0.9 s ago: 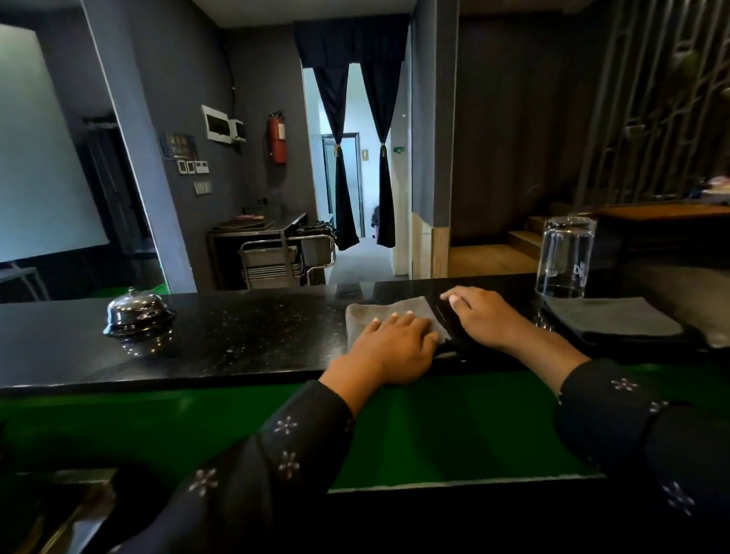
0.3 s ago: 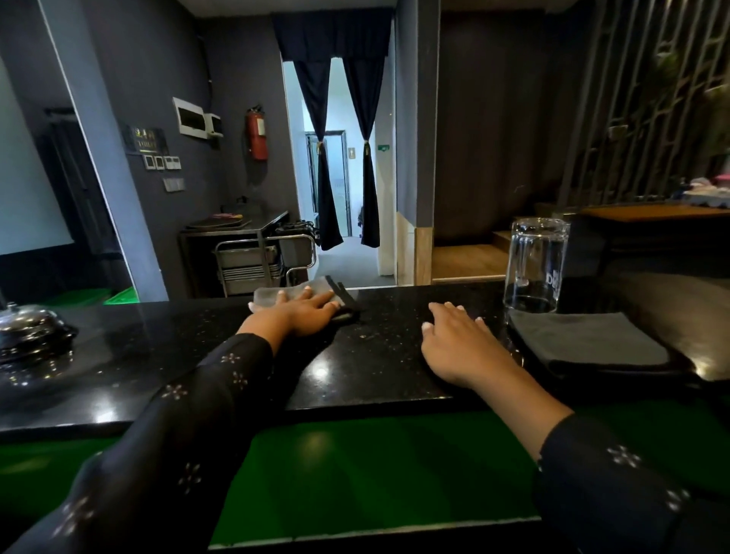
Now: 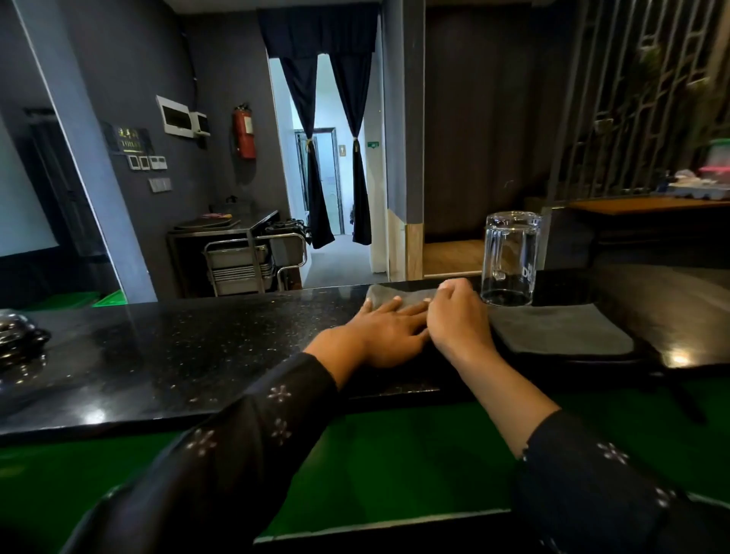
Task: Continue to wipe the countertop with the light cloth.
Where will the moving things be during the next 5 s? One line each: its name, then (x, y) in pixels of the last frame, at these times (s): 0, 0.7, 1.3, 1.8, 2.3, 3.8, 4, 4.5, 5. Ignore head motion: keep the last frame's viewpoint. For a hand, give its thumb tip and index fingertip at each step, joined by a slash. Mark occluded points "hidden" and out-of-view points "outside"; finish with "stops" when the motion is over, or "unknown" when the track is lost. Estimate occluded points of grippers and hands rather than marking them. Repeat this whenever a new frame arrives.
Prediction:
gray cloth with green trim: (401, 304) (357, 322) (251, 338) (266, 313) (163, 319) (85, 331) (138, 328) (148, 319) (43, 345)
left hand: (435, 330)/(442, 306) (393, 341)/(397, 315) (290, 353)/(294, 321) (323, 317)/(316, 301) (225, 315)/(219, 302) (175, 327)/(183, 309) (213, 335)/(226, 313) (48, 355)/(61, 334) (27, 358)/(49, 337)
right hand: (444, 277)/(439, 280) (409, 302)/(409, 303) (377, 328)/(387, 305) (373, 328)/(380, 305) (331, 330)/(349, 312) (224, 338)/(223, 326) (238, 311)/(234, 295) (125, 341)/(184, 298) (51, 369)/(65, 337)

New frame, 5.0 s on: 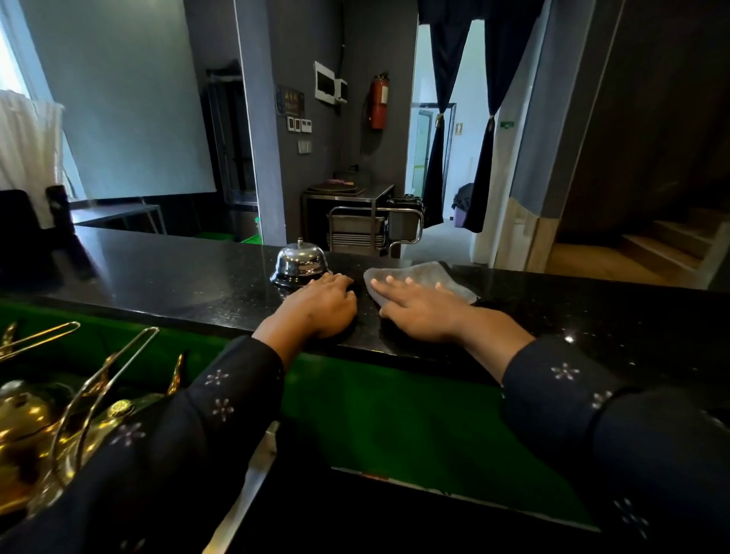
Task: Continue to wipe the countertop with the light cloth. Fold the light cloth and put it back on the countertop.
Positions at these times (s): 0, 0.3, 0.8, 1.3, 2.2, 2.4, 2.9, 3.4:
gray cloth with green trim: (420, 286) (472, 329) (646, 355) outside outside outside outside outside
left hand: (356, 291)/(353, 276) (357, 307)/(356, 293) (514, 328)/(491, 299) outside outside outside outside outside
right hand: (377, 305)/(370, 279) (441, 414)/(420, 317) (594, 298)/(593, 288) outside outside outside outside outside

